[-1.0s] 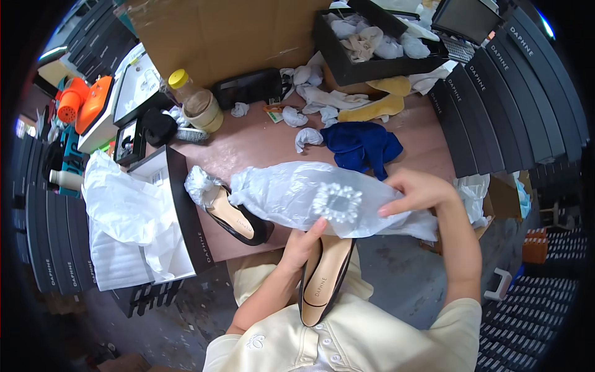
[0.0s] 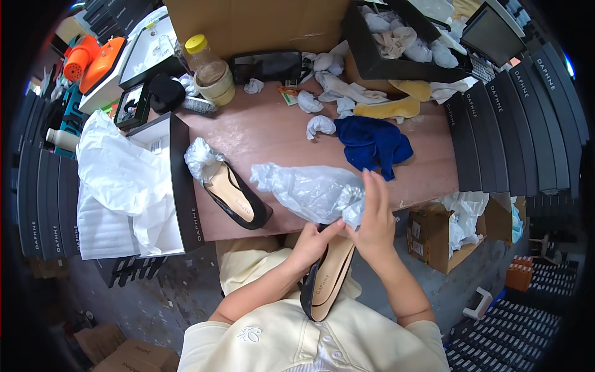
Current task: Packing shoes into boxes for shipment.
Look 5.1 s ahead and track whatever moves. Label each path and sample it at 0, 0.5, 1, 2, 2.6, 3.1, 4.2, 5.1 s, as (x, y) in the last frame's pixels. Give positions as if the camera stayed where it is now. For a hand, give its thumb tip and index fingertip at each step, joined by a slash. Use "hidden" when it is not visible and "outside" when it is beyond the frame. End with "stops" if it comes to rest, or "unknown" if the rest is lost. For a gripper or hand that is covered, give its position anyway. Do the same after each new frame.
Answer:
black high-heeled shoe: (334, 259) (342, 268) (318, 259) (339, 193) (313, 158) stops
black high-heeled shoe: (230, 190) (230, 190) (230, 190) (230, 190) (222, 182) (293, 178) (300, 226) hidden
translucent plastic wrap: (314, 193) (345, 201) (331, 210) (317, 144) (308, 116) stops
white shoe dust bag: (118, 170) (118, 170) (118, 170) (118, 170) (134, 164) (121, 81) (217, 148) (275, 191)
left hand: (342, 218)/(344, 212) (359, 227)/(359, 220) (323, 228)/(321, 205) (340, 212)/(312, 171) (89, 139)/(81, 148) (91, 69)/(75, 62) (197, 157)/(187, 164) (281, 274)/(278, 261)
right hand: (351, 212)/(363, 179) (333, 198)/(318, 156) (339, 256)/(331, 234) (333, 142)/(312, 119) (236, 224)/(233, 191) (369, 227)/(342, 211) (337, 283)/(343, 258) (335, 218)/(323, 185)

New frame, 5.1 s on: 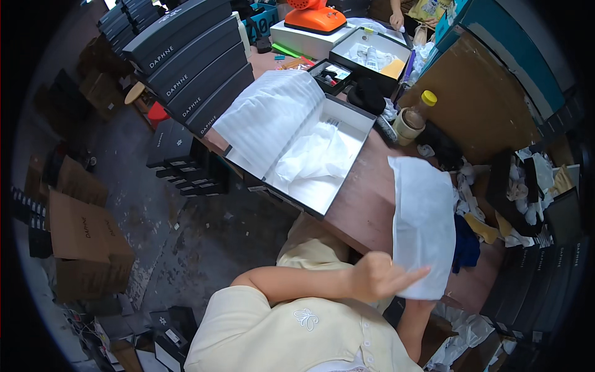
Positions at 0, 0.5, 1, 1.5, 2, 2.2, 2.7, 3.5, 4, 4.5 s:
black high-heeled shoe: (445, 224) (445, 224) (445, 224) (445, 224) (445, 224) (445, 224) (445, 224) (428, 272) (422, 236) hidden
white shoe dust bag: (423, 226) (415, 174) (460, 186) (391, 156) (318, 162) (313, 159) stops
white shoe dust bag: (312, 156) (312, 156) (312, 156) (314, 144) (287, 49) (410, 128) (407, 181) (466, 230) (458, 230) (481, 191)
left hand: (401, 276)/(427, 262) (365, 203)/(388, 191) (407, 241)/(410, 208) (288, 126)/(285, 125) (202, 62)/(207, 52) (318, 92)/(313, 69) (380, 146)/(388, 136) (440, 245)/(451, 239) (429, 211)/(438, 203) (489, 161)/(485, 175)
right hand: (436, 266)/(435, 244) (391, 237)/(408, 211) (429, 251)/(435, 207) (383, 175)/(389, 164) (328, 163)/(349, 142) (461, 169)/(469, 137) (414, 244)/(435, 226) (440, 303)/(433, 288) (418, 256)/(425, 249) (443, 233)/(502, 193)

